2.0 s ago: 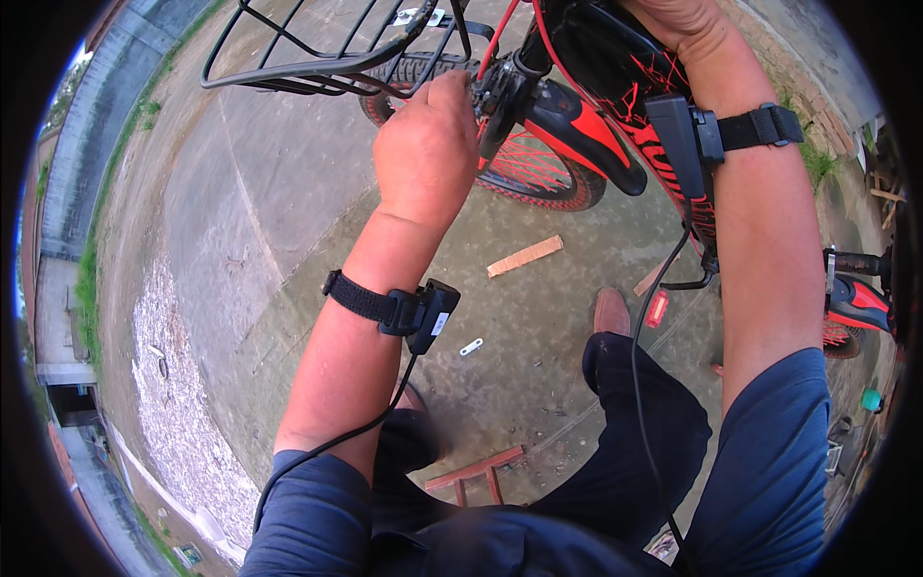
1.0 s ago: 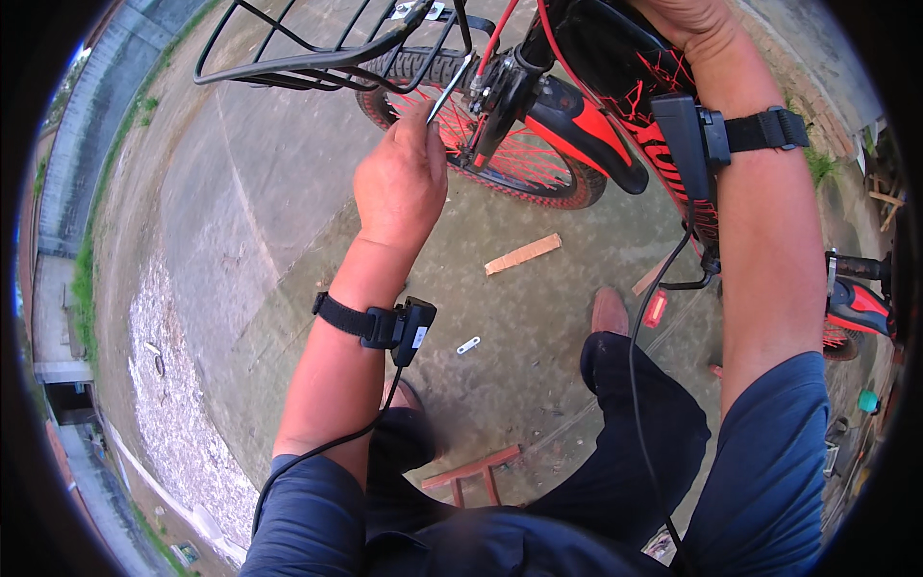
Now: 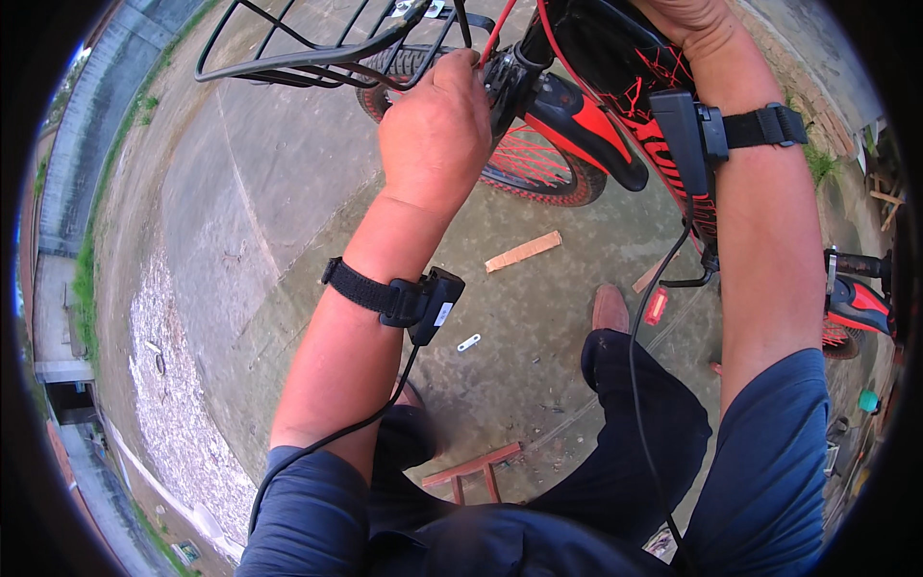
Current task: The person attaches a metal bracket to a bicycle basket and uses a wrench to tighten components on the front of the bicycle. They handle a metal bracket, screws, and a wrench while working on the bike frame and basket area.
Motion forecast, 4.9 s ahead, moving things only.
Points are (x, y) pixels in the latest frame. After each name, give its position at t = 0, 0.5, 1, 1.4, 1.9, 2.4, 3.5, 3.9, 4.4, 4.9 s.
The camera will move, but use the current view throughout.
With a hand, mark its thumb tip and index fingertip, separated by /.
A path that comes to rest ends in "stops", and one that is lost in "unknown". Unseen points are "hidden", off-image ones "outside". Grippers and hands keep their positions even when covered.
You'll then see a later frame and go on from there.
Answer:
silver wrench: (477, 65) (459, 95) (455, 95) (458, 84) (462, 78) (458, 97) (384, 331) (379, 333) (370, 341) (362, 342)
black and red bicycle with basket: (643, 120) (640, 118) (636, 119) (638, 120) (640, 119) (641, 116) (643, 206) (420, 446) (445, 376) (445, 376)
left hand: (479, 78)/(470, 61) (450, 127)/(440, 114) (446, 122)/(440, 102) (452, 101)/(444, 87) (469, 84)/(459, 74) (449, 123)/(437, 124) (384, 351)/(404, 345) (382, 353)/(404, 348) (373, 364)/(397, 359) (368, 366)/(391, 363)

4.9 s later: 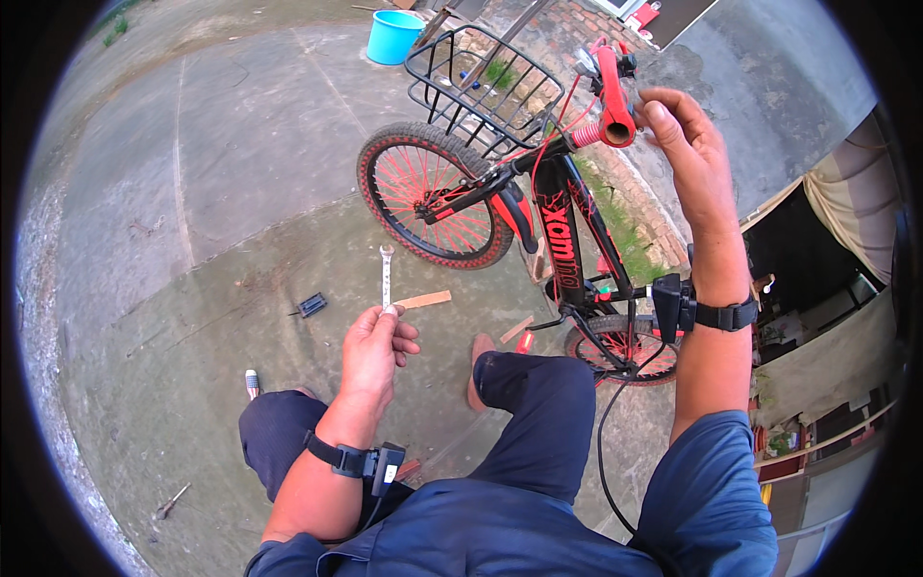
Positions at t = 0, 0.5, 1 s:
black and red bicycle with basket: (560, 228) (547, 229) (539, 232)
right hand: (645, 111)/(638, 96) (578, 119)/(575, 52) (594, 78)/(583, 74)

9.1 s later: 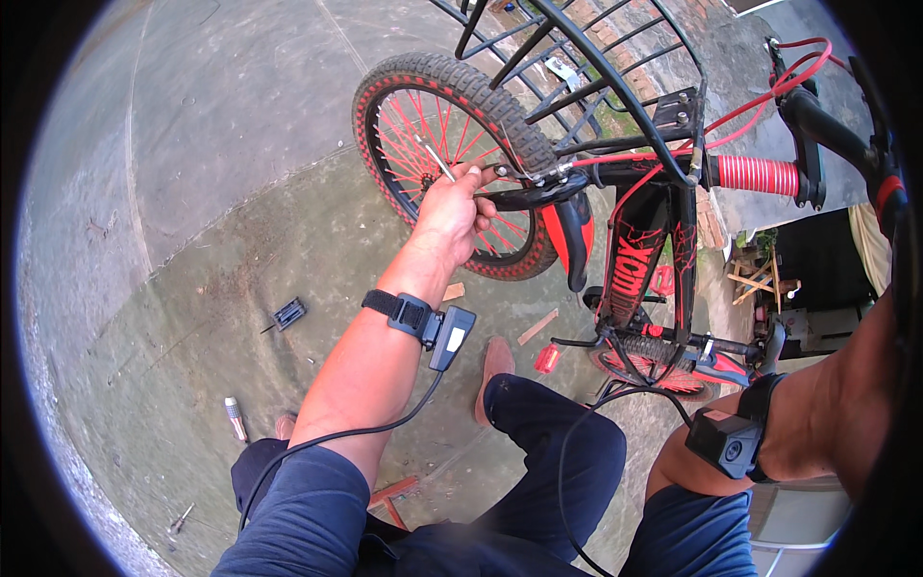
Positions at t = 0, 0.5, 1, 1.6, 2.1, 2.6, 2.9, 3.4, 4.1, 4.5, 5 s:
silver wrench: (441, 164) (448, 167) (369, 198) (313, 392) (370, 441) (390, 418) (405, 429) (412, 433) (419, 427) (419, 427) (417, 419)
black and red bicycle with basket: hidden hidden (696, 360) (742, 455) (716, 359) stops
left hand: (476, 169)/(486, 165) (479, 171)/(483, 164) (406, 206)/(411, 196) (331, 430)/(339, 387) (396, 464)/(402, 445) (412, 436)/(416, 431) (424, 439)/(428, 439) (431, 446)/(432, 439) (427, 443)/(430, 441) (424, 442)/(428, 444) (411, 434)/(419, 442)

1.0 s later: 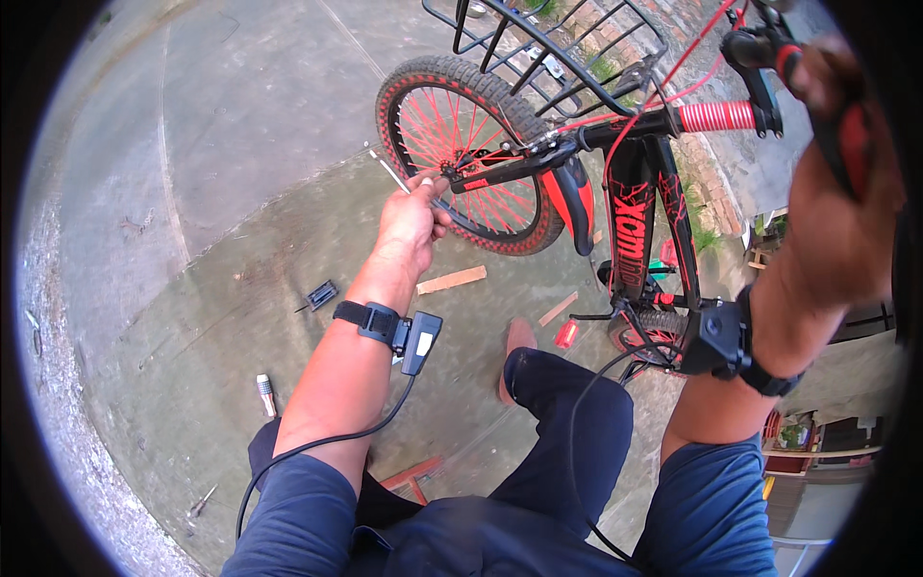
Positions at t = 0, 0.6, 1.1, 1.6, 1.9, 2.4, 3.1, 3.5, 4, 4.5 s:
silver wrench: (395, 176) (345, 315) (393, 387) (414, 375) (427, 383) (434, 385) (440, 378) (440, 378) (438, 369) (439, 370)
black and red bicycle with basket: (632, 209) (734, 350) (704, 283) stops
left hand: (427, 181)/(432, 175) (358, 349)/(368, 319) (417, 410)/(424, 397) (434, 392)/(439, 391) (445, 394)/(450, 398) (452, 400)/(453, 397) (448, 396)/(451, 399) (445, 395)/(449, 401) (433, 385)/(441, 397) (429, 383)/(442, 402)

